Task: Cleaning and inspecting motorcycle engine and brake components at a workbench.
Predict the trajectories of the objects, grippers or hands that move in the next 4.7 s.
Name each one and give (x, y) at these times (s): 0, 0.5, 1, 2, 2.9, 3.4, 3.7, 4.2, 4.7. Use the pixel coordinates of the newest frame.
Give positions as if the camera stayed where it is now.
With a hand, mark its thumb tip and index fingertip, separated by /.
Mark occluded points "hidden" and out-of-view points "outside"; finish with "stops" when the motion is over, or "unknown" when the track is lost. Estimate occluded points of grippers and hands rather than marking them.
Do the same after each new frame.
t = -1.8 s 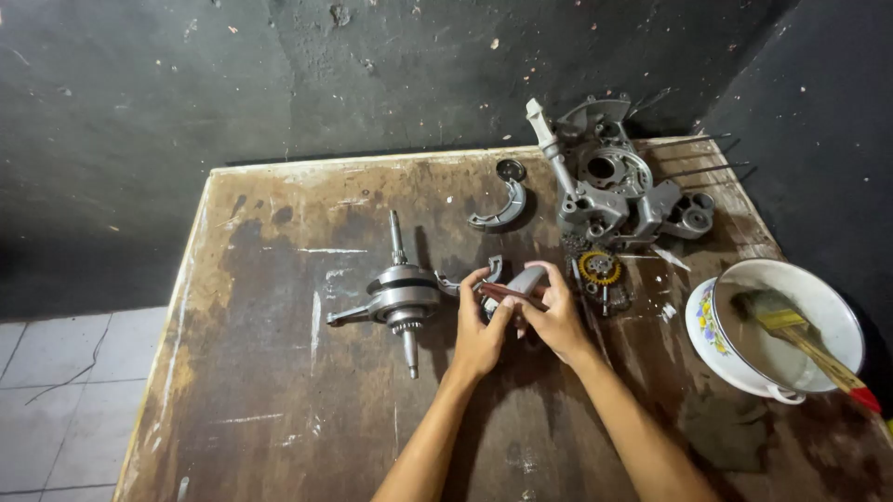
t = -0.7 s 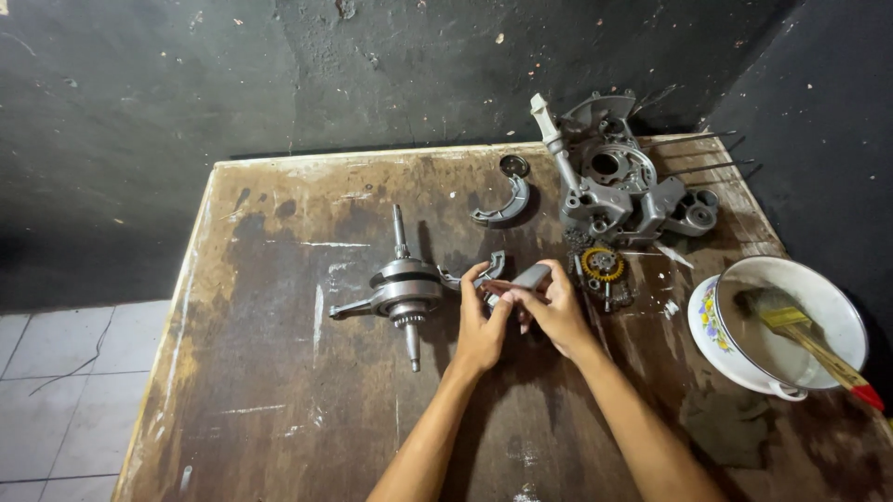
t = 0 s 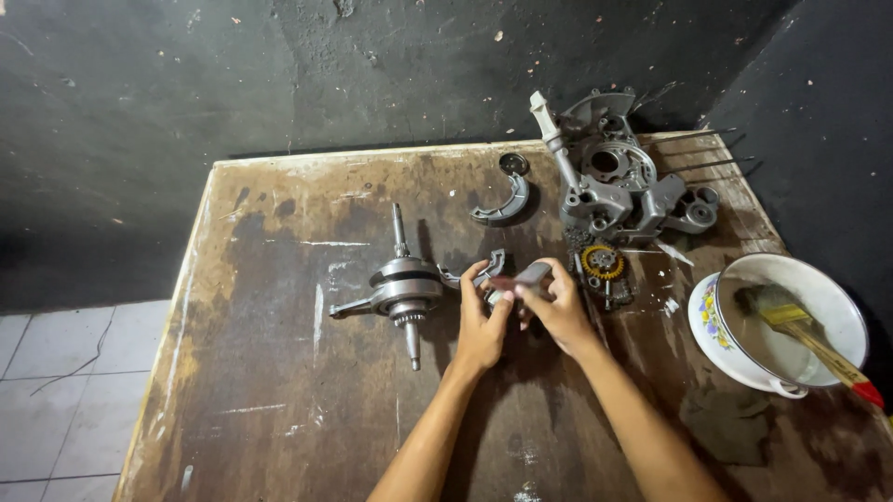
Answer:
folded reddish sandpaper: (511, 286) (508, 285) (515, 279) (514, 278) (520, 272) (525, 271) (521, 272) stops

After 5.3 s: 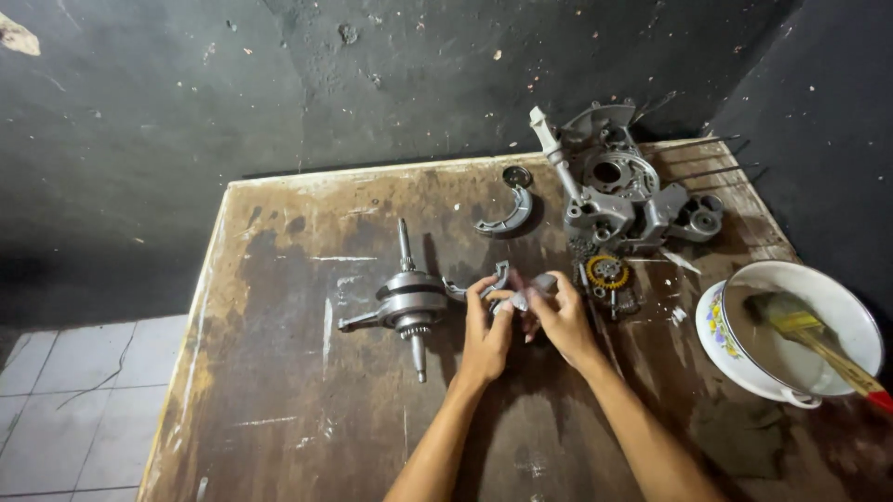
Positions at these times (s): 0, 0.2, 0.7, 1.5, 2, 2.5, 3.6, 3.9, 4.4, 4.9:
folded reddish sandpaper: (520, 286) (521, 287) (514, 296) (512, 296) (510, 302) (520, 292) (519, 291) (517, 299) (524, 290) (520, 291)
right hand: (529, 292)/(534, 287) (530, 291)/(534, 286) (522, 299)/(534, 279) (519, 299)/(534, 284) (515, 307)/(532, 280) (522, 297)/(531, 289) (525, 294)/(532, 285) (517, 304)/(533, 281) (532, 290)/(533, 288) (531, 293)/(533, 286)

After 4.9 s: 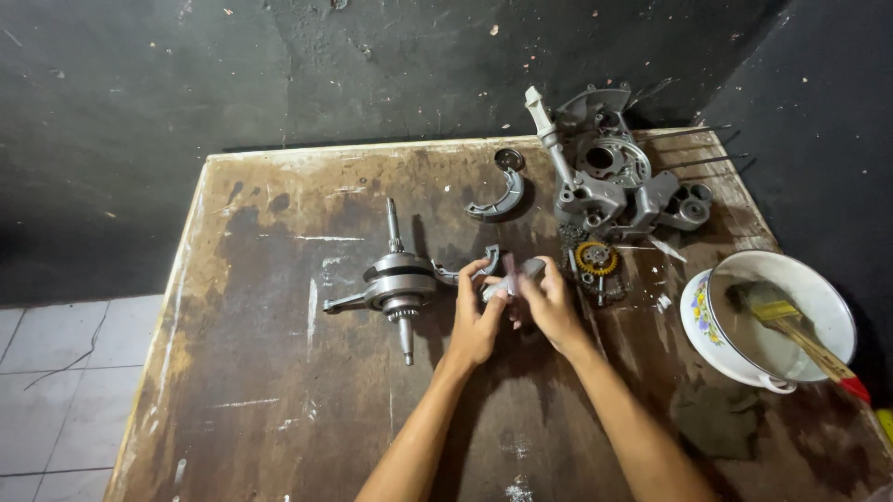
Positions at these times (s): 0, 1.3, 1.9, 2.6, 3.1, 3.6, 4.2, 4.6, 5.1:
right hand: (521, 276)/(524, 269) (506, 285)/(521, 266) (508, 286)/(521, 265) (524, 272)/(524, 269) (521, 273)/(523, 271) (510, 286)/(524, 265) (510, 278)/(523, 274) (510, 273)/(521, 274) (509, 292)/(521, 272)

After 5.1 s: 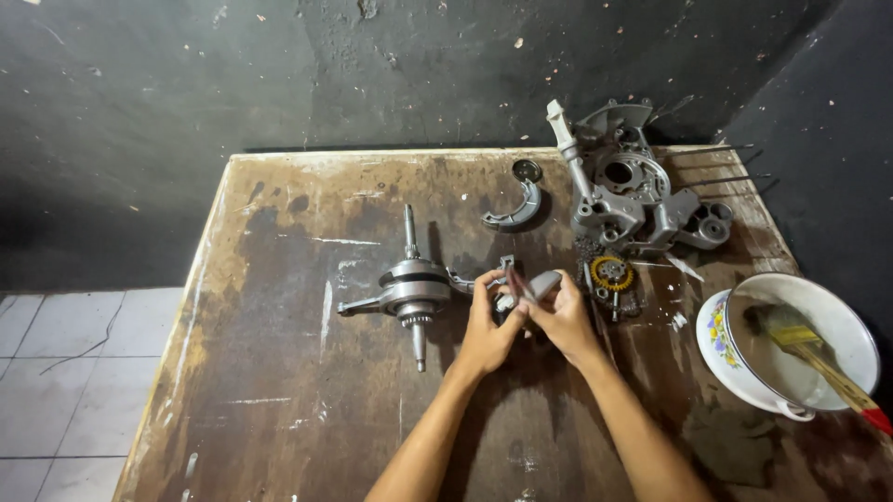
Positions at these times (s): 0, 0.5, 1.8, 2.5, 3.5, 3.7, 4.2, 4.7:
left hand: (524, 307)/(507, 274) (523, 305)/(504, 272) (523, 309)/(492, 266) (520, 304)/(504, 270) (499, 295)/(490, 271) stops
right hand: (523, 302)/(536, 283) (524, 299)/(536, 284) (525, 292)/(534, 290) (524, 292)/(562, 277) (506, 315)/(512, 280) (508, 327)/(508, 294) (513, 323)/(514, 311) (516, 323)/(519, 317)

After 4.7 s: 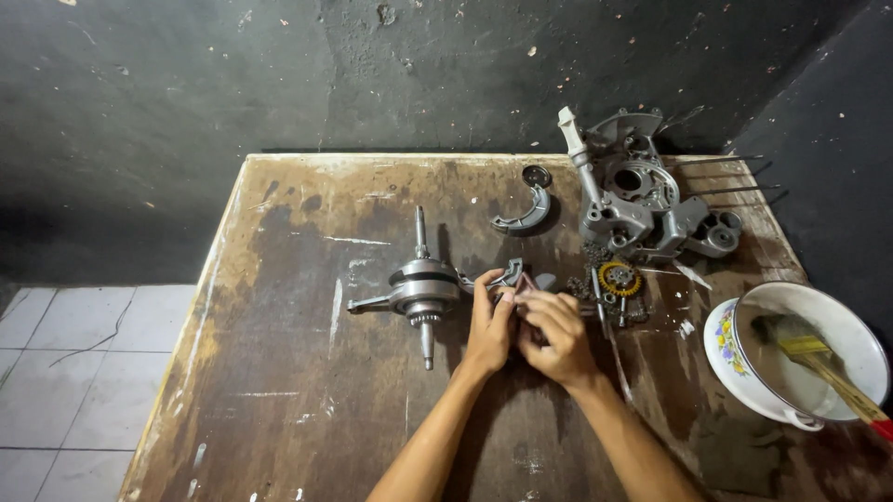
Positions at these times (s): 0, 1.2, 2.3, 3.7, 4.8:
right hand: (525, 325)/(527, 319) (532, 314)/(528, 302) (529, 313)/(525, 291) (536, 316)/(530, 304) (534, 311)/(529, 298)

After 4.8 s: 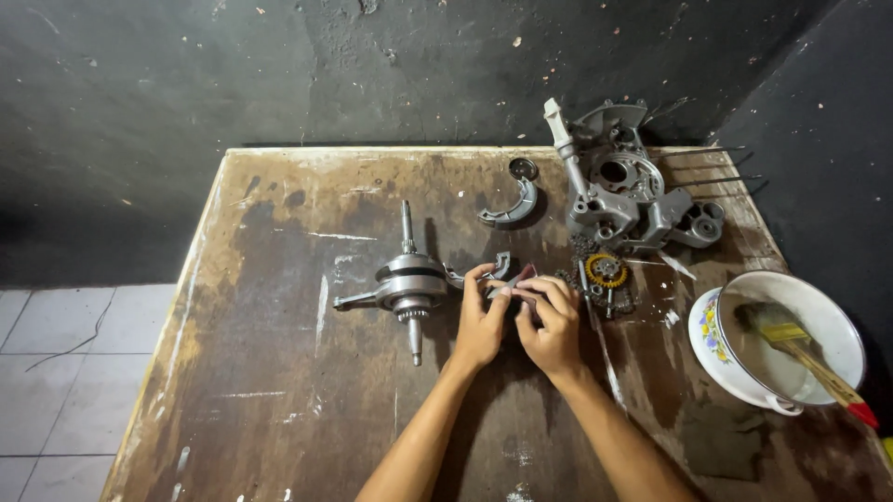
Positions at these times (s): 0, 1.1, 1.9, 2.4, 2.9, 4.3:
right hand: (521, 304)/(516, 291) (520, 303)/(521, 281) (518, 316)/(513, 300) (514, 325)/(512, 313) (517, 313)/(511, 295) (520, 302)/(521, 295)

